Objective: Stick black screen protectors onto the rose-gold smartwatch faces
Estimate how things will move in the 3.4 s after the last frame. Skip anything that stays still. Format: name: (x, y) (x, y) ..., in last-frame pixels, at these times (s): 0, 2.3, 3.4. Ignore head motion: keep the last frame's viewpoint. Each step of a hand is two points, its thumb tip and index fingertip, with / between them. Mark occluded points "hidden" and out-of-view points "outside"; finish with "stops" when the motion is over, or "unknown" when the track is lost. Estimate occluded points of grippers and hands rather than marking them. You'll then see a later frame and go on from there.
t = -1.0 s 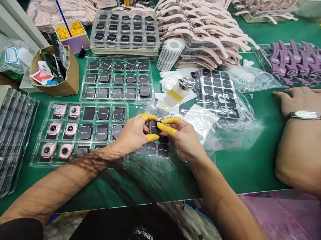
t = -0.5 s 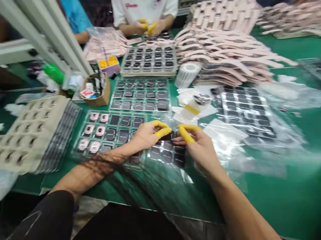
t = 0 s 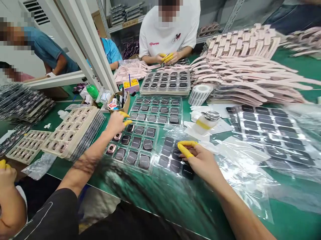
rose-gold smartwatch body: hidden (173, 123) (173, 137)
left hand: (128, 119)/(129, 118) (177, 131)/(175, 127) (179, 147)/(177, 132)
right hand: (182, 150)/(179, 146) (209, 118)/(204, 121) (211, 149)/(219, 149)

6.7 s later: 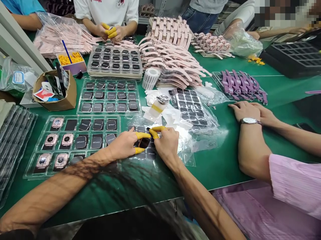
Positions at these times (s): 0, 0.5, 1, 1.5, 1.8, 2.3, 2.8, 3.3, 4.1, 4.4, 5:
rose-gold smartwatch body: (144, 142) (143, 134) (139, 130) (138, 131) (139, 132) (139, 132) (140, 132) (142, 131) (140, 131) (139, 131) (138, 134)
black screen protector: hidden (154, 152) (151, 127) (139, 131) (139, 131) (139, 131) (140, 132) (141, 131) (145, 131) (145, 131) (139, 134)
left hand: (142, 148)/(150, 139) (149, 144)/(147, 128) (142, 139)/(142, 124) (140, 137)/(140, 124) (141, 138)/(141, 124) (142, 139)/(142, 124) (142, 138)/(143, 125) (145, 138)/(145, 124) (141, 140)/(142, 124) (141, 140)/(141, 125) (139, 143)/(141, 128)
right hand: (156, 133)/(153, 133) (164, 147)/(158, 151) (156, 122)/(156, 121) (143, 132)/(144, 130) (143, 131)/(143, 130) (144, 129)/(144, 130) (144, 129)/(144, 129) (147, 133)/(145, 130) (148, 127)/(149, 125) (145, 130)/(149, 126) (139, 133)/(143, 130)

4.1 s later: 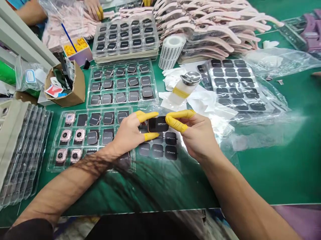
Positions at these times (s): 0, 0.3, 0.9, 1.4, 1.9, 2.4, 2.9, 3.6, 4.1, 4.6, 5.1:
rose-gold smartwatch body: (154, 125) (153, 125) (153, 129) (154, 129) (154, 129) (154, 128) (148, 118) (142, 112) (77, 117) (81, 120) (81, 120)
black screen protector: (161, 124) (160, 125) (154, 129) (155, 129) (155, 129) (154, 128) (148, 118) (142, 112) (77, 117) (81, 120) (81, 120)
left hand: (157, 134)/(158, 115) (156, 135)/(157, 116) (155, 138)/(157, 120) (155, 138)/(157, 120) (156, 137)/(157, 120) (156, 137)/(157, 120) (153, 131)/(151, 110) (154, 124)/(146, 110) (85, 111)/(84, 112) unknown
right hand: (165, 119)/(168, 117) (162, 123)/(167, 118) (154, 127)/(159, 123) (153, 126)/(159, 123) (153, 125)/(159, 123) (160, 118)/(165, 115) (150, 139)/(142, 125) (155, 130)/(150, 116) (150, 131)/(147, 125) (149, 133)/(146, 127) (149, 134)/(146, 129)

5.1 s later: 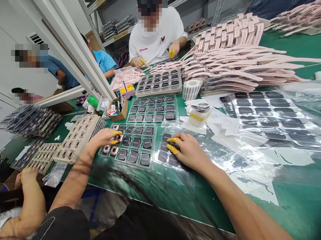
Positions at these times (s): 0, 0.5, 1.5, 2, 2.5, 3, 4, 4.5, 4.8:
rose-gold smartwatch body: (117, 138) (139, 124) (171, 135) (170, 135) (170, 132) (170, 133) (170, 133) (169, 131) (169, 130)
left hand: (117, 141)/(121, 135) (143, 125)/(142, 121) (176, 145)/(173, 131) (175, 144)/(172, 130) (175, 143)/(170, 128) (174, 142)/(171, 128) (175, 143)/(170, 129) (175, 141)/(170, 127) (175, 140)/(170, 126)
right hand: (169, 145)/(168, 142) (170, 142)/(166, 137) (173, 145)/(169, 134) (175, 144)/(170, 134) (177, 141)/(174, 129) (169, 142)/(167, 132) (186, 134)/(183, 130) (184, 133)/(184, 134) (200, 135)/(201, 130)

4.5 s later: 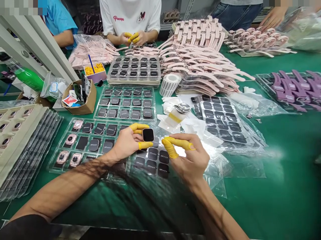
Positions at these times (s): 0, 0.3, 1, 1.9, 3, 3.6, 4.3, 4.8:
rose-gold smartwatch body: (148, 135) (148, 133) (157, 149) (161, 149) (155, 143) (154, 145) (155, 148) (155, 148)
left hand: (155, 149)/(148, 130) (155, 147)/(148, 128) (160, 163)/(159, 144) (166, 166)/(163, 145) (162, 161)/(155, 140) (156, 157)/(156, 140) (157, 159)/(157, 142) (158, 158)/(157, 143)
right hand: (167, 142)/(167, 143) (182, 143)/(182, 137) (161, 159)/(160, 144) (165, 171)/(168, 156) (174, 153)/(176, 149) (157, 147)/(163, 143) (154, 144)/(159, 143) (155, 144)/(160, 143)

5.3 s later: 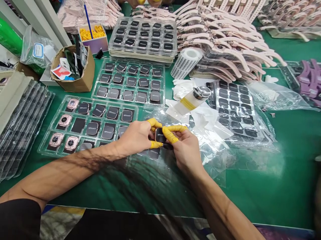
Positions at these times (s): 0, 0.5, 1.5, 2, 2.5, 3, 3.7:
rose-gold smartwatch body: (160, 135) (158, 129) (75, 127) stops
rose-gold smartwatch body: (72, 143) (72, 143) (72, 143) (69, 136) (65, 128) (154, 129) (158, 132)
black screen protector: (161, 135) (158, 128) (75, 127) stops
left hand: (161, 145)/(162, 129) (163, 136)/(160, 128) (63, 148)/(72, 145) unknown
right hand: (161, 130)/(166, 129) (168, 128)/(170, 126) (146, 141)/(143, 141) (140, 142)/(140, 143) (147, 138)/(143, 131) (168, 136)/(164, 136) (165, 152)/(168, 135)

